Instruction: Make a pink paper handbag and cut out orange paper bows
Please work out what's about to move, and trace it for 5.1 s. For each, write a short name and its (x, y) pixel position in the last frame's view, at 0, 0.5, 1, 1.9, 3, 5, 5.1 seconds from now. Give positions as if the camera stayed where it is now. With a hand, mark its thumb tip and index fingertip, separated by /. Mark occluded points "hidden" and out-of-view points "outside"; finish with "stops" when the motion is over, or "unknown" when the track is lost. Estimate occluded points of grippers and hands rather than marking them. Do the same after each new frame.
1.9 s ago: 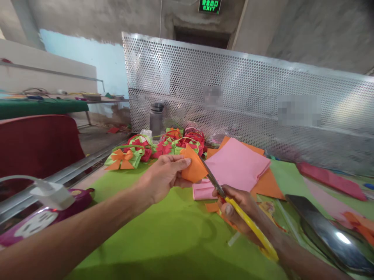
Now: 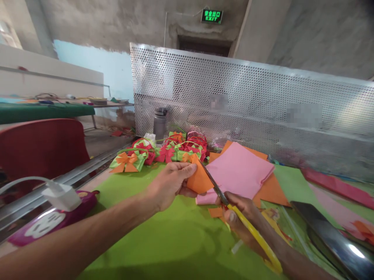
small folded orange paper: (200, 177) (200, 177) (200, 179) (201, 180) (202, 185) (205, 192) (203, 187)
left hand: (201, 166)/(206, 174) (198, 168)/(205, 174) (198, 167)/(205, 174) (202, 168)/(206, 176) (204, 172)/(208, 178) (205, 177)/(210, 184) (202, 174)/(206, 183)
right hand: (221, 210)/(222, 218) (220, 209)/(221, 215) (221, 209)/(221, 217) (224, 220)/(213, 210) (219, 212)/(217, 219) (223, 208)/(223, 222) (222, 207)/(223, 213)

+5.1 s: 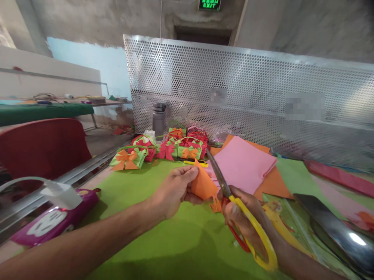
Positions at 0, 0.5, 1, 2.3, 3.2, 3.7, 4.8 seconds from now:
scissors with yellow and red handles: (232, 200) (246, 188) (250, 186) (242, 196) (271, 172) (242, 193) (212, 235)
small folded orange paper: (203, 183) (215, 189) (223, 197) (211, 204) (228, 194) (214, 222) (210, 193)
left hand: (201, 170)/(206, 178) (216, 188)/(222, 189) (209, 200)/(235, 194) (219, 189)/(210, 202) (211, 190)/(207, 195) (220, 211)/(211, 225) (210, 182)/(209, 188)
right hand: (222, 203)/(224, 208) (224, 197)/(229, 183) (227, 197)/(229, 179) (219, 205)/(225, 188) (245, 179)/(252, 167) (224, 200)/(227, 188) (228, 187)/(225, 199)

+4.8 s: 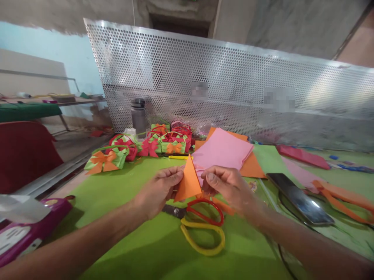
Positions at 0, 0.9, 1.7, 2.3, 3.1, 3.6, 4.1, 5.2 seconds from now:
small folded orange paper: (189, 183) (192, 192) (195, 192) (194, 179) stops
left hand: (189, 173)/(189, 179) (193, 181)/(194, 188) (209, 211)/(209, 177) (185, 169)/(181, 189) (186, 171)/(183, 192) (186, 171)/(182, 194) (187, 173)/(182, 195) (184, 170)/(180, 193)
right hand: (204, 174)/(203, 186) (200, 183)/(194, 190) (200, 183)/(195, 187) (209, 183)/(213, 193) (206, 182)/(204, 191) (207, 179)/(204, 187) (206, 182)/(206, 189) (205, 182)/(204, 186)

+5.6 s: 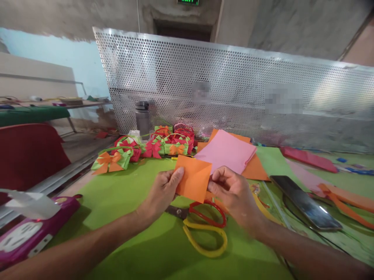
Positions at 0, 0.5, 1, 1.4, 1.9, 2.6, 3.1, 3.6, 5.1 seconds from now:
scissors with yellow and red handles: (193, 220) (193, 220) (193, 220) (193, 220) (193, 220) (193, 220) (193, 220) (193, 220) (183, 217)
small folded orange paper: (193, 178) (193, 178) (195, 180) (193, 180) (192, 184) (198, 181) (202, 180) (202, 186) (170, 149)
left hand: (185, 169)/(178, 189) (183, 172)/(174, 191) (185, 175)/(175, 191) (186, 176)/(176, 195) (186, 174)/(182, 191) (197, 186)/(195, 194) (194, 184)/(189, 158) (199, 192)/(199, 192) (167, 151)/(168, 147)
right hand: (207, 184)/(213, 184) (207, 184)/(208, 183) (207, 186)/(210, 185) (207, 186)/(202, 185) (195, 207)/(200, 214) (203, 183)/(196, 179) (205, 180)/(201, 179) (209, 182)/(211, 161) (207, 231)/(186, 216)

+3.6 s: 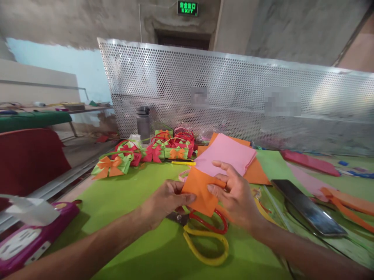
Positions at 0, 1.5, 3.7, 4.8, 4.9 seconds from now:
scissors with yellow and red handles: (193, 226) (184, 223) hidden (224, 192) (226, 193)
small folded orange paper: (202, 191) (171, 154) (174, 168) (195, 187) (197, 184)
left hand: (200, 197)/(200, 196) (168, 156)/(169, 152) (170, 159)/(168, 159) (198, 192)/(197, 191) (197, 189)/(195, 195)
right hand: (209, 186)/(211, 165) (208, 237)/(186, 222) unknown

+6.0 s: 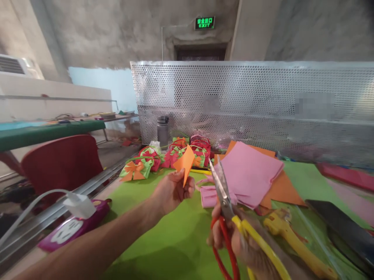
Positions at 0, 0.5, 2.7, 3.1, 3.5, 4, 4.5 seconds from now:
scissors with yellow and red handles: (239, 226) (226, 233) hidden (237, 220) (236, 221) stops
small folded orange paper: (185, 163) (188, 164) (198, 171) (198, 171) (198, 171) (198, 171) (206, 182)
left hand: (185, 172)/(188, 176) (187, 172)/(191, 178) (197, 173)/(190, 190) (197, 173)/(194, 190) (196, 173)/(190, 193) (196, 173)/(192, 193) (201, 181)/(200, 201)

